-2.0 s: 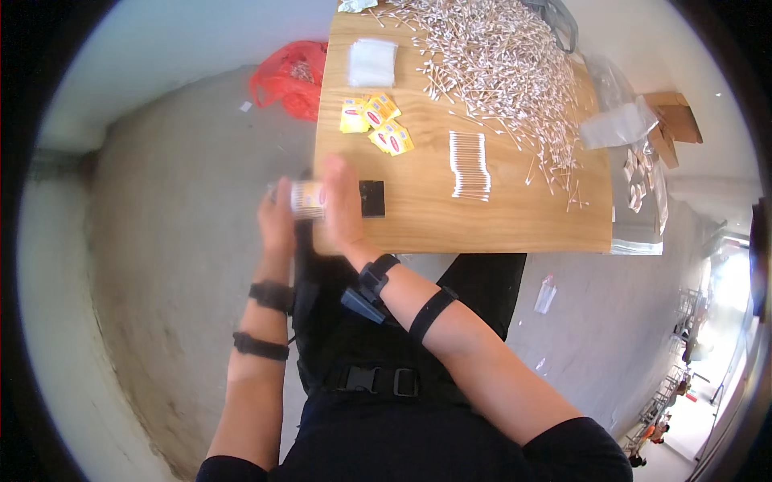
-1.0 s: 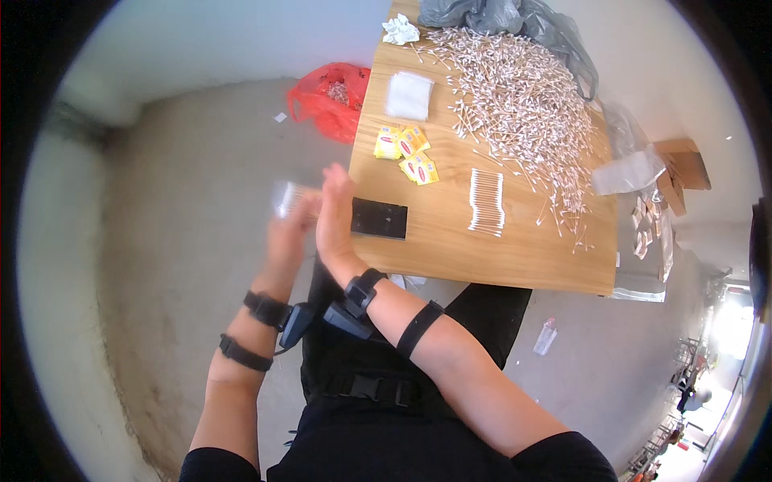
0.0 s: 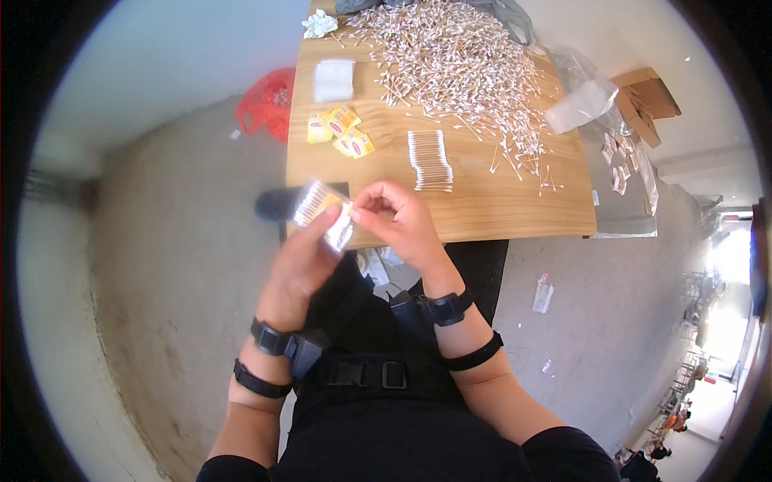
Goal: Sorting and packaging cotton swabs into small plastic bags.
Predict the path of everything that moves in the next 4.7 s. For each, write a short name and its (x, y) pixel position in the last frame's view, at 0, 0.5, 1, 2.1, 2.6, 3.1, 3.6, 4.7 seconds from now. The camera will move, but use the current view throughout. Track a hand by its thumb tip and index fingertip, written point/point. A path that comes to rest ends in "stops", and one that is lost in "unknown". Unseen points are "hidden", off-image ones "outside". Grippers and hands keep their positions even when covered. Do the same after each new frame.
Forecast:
filled clear bag of cotton swabs with yellow label: (323, 213) (330, 206) (330, 196) (347, 187) (365, 204) (376, 209) stops
left hand: (330, 201)/(338, 197) (337, 193)/(345, 187) (335, 185)/(340, 176) (322, 191)/(333, 179) (366, 209)/(362, 197) stops
right hand: (352, 216)/(354, 207) (357, 215)/(355, 192) (353, 211)/(355, 188) (378, 194)/(373, 187) (384, 211)/(382, 200) (391, 206)/(392, 200) (396, 207)/(397, 202) (391, 213)/(395, 208)

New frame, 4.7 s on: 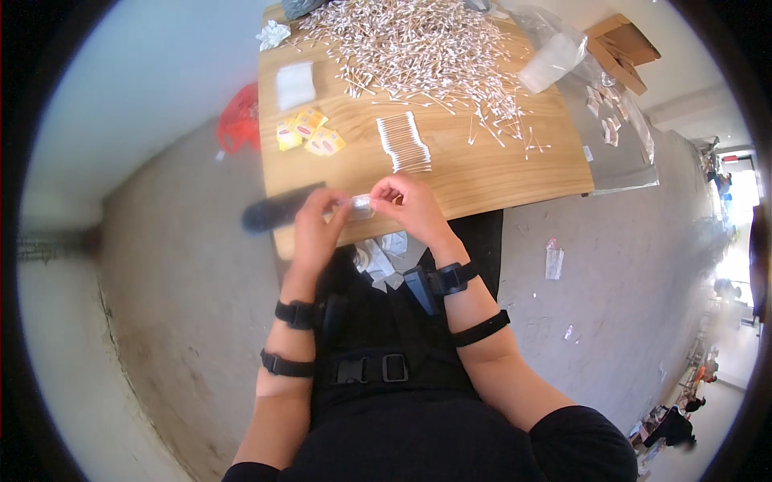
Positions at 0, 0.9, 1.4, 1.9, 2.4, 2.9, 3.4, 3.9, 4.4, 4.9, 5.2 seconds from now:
right hand: (372, 204)/(376, 199) (384, 198)/(385, 194) (384, 201)/(385, 199) (382, 199)/(384, 194) (374, 200)/(376, 195) (371, 199)/(375, 197) (383, 201)/(391, 197) (368, 192)/(361, 197) (369, 181)/(361, 194) (376, 182)/(361, 191) (366, 198)/(359, 190)

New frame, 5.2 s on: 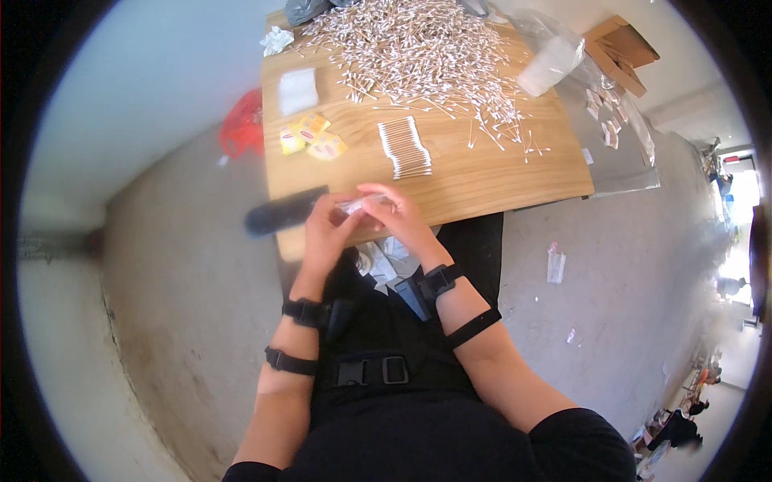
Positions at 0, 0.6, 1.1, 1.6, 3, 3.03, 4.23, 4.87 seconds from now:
filled clear bag of cotton swabs with yellow label: (357, 205) (364, 203) (364, 201) (364, 197) (515, 173) (552, 154) hidden hidden
left hand: (357, 211)/(354, 201) (355, 205)/(353, 201) (359, 211)/(358, 194) (347, 210)/(340, 196) (340, 241)/(329, 221) (341, 240)/(330, 220) (312, 254)/(306, 241) (315, 246)/(308, 230)
right hand: (366, 201)/(360, 194) (369, 196)/(367, 197) (375, 188)/(376, 182) (371, 202)/(373, 192) (520, 187)/(508, 188) (545, 187)/(533, 187) (381, 198)/(377, 193) (320, 86)/(336, 82)

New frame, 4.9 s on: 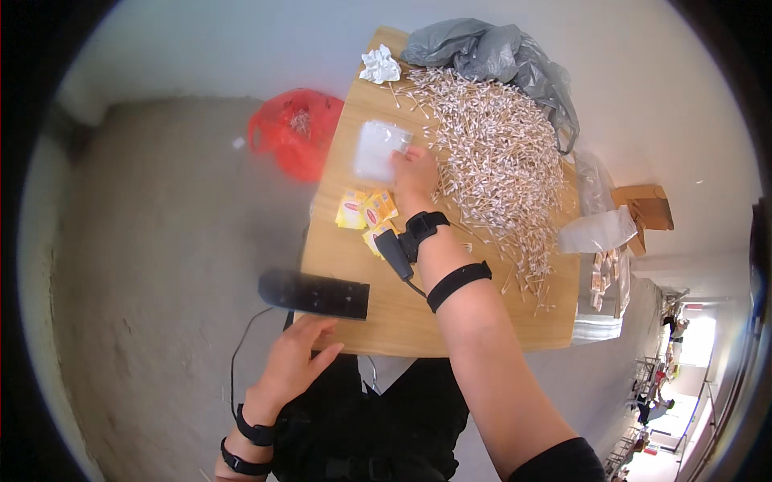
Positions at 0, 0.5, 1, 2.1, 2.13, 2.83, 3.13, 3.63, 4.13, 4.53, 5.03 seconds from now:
small clear plastic bag: (386, 148) (398, 183) (346, 303) (331, 314) (330, 314) (328, 339) (314, 333) (237, 300) (256, 274) (282, 277) (273, 282)
left hand: (334, 346)/(330, 324) (324, 324)/(317, 301) (318, 318)/(316, 318) (348, 337)/(343, 335) (349, 339)/(344, 336) (342, 358)/(338, 311) (332, 351)/(323, 309) (255, 312)/(238, 275) (258, 304)/(269, 256) (297, 314)/(311, 267) (446, 319)/(447, 273)
right hand: (391, 150)/(406, 152) (407, 191)/(400, 188) (368, 308)/(372, 301) (345, 314)/(337, 308) (344, 314)/(337, 308) (339, 331)/(335, 319) (341, 320)/(342, 310) (417, 312)/(412, 302) (426, 320)/(422, 310) (472, 308)/(466, 300) (494, 279)/(479, 262)

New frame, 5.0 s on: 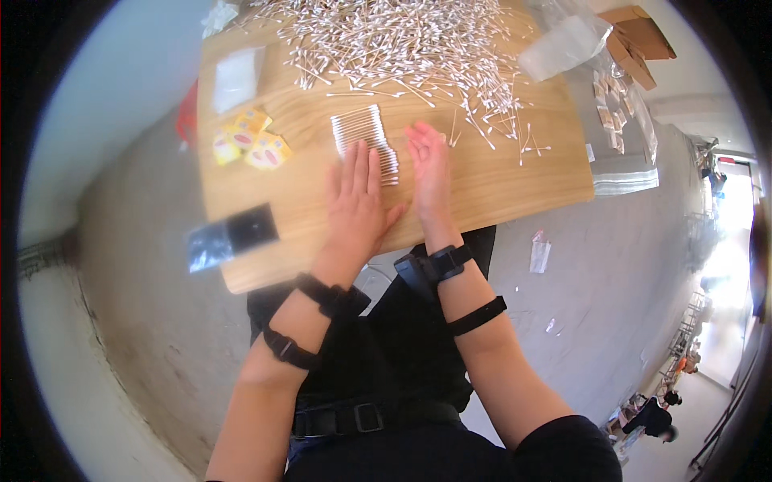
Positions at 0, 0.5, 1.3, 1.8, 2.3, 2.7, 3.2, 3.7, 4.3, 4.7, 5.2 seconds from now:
small clear plastic bag: (211, 246) (211, 246) (211, 246) (211, 246) (211, 246) (211, 246) (211, 246) (206, 241) (230, 234) (225, 236) (232, 232)
row of aligned cotton swabs: (373, 165) (374, 178) (362, 195) (341, 202) (339, 206) (272, 215) (250, 228) (253, 227) (229, 237) (216, 242) (221, 238)
left hand: (402, 203)/(372, 150) (395, 216)/(373, 164) (393, 235)/(357, 181) (379, 240)/(338, 186) (379, 246)/(334, 185) (295, 231)/(262, 192) (264, 244)/(228, 216) (239, 237)/(233, 240) (199, 231)/(205, 234) (211, 223)/(218, 219) (200, 233)/(212, 229)
right hand: (439, 134)/(417, 123) (420, 138)/(391, 128) (407, 160)/(380, 147) (358, 174)/(360, 164) (369, 171)/(347, 161) (280, 182)/(269, 175) (262, 188)/(255, 167) (266, 186)/(255, 170) (240, 198)/(231, 178) (225, 213)/(229, 192) (296, 151)/(311, 121)

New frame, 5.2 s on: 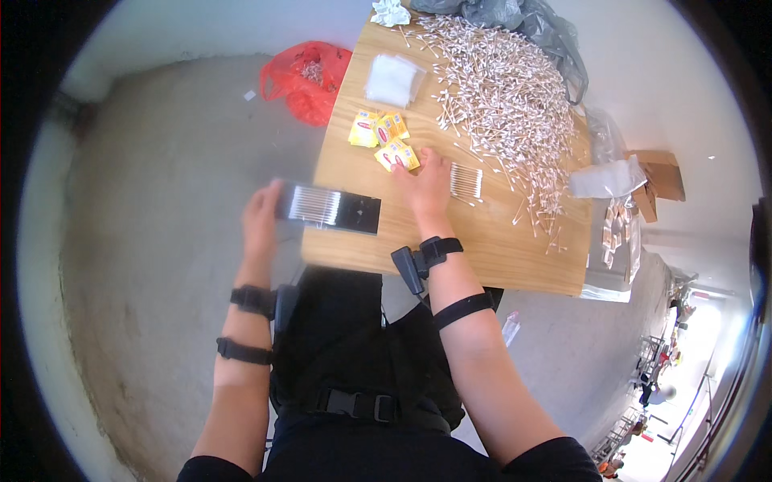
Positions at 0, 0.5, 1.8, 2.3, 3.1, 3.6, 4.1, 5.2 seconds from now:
small clear plastic bag: (304, 202) (307, 204) (300, 201) (302, 202) (302, 204) (323, 207) stops
row of aligned cotton swabs: (466, 182) (466, 182) (466, 182) (466, 182) (466, 182) (466, 182) (454, 184) (440, 224)
yellow label card: (401, 157) (369, 208) (340, 210) (341, 207) (320, 207) stops
left hand: (274, 186)/(282, 189) (304, 199)/(294, 184) (289, 182)/(292, 187) (291, 182)/(293, 187) (288, 182)/(291, 187) (318, 187)/(284, 161) (459, 218)/(458, 167) (435, 249)/(436, 206)
right hand: (401, 168)/(424, 152) (368, 211)/(371, 199) (351, 207)/(352, 201) (353, 207)/(355, 198) (339, 182)/(349, 166) (467, 211)/(453, 201) (498, 241)/(478, 231) (465, 219)/(461, 204)

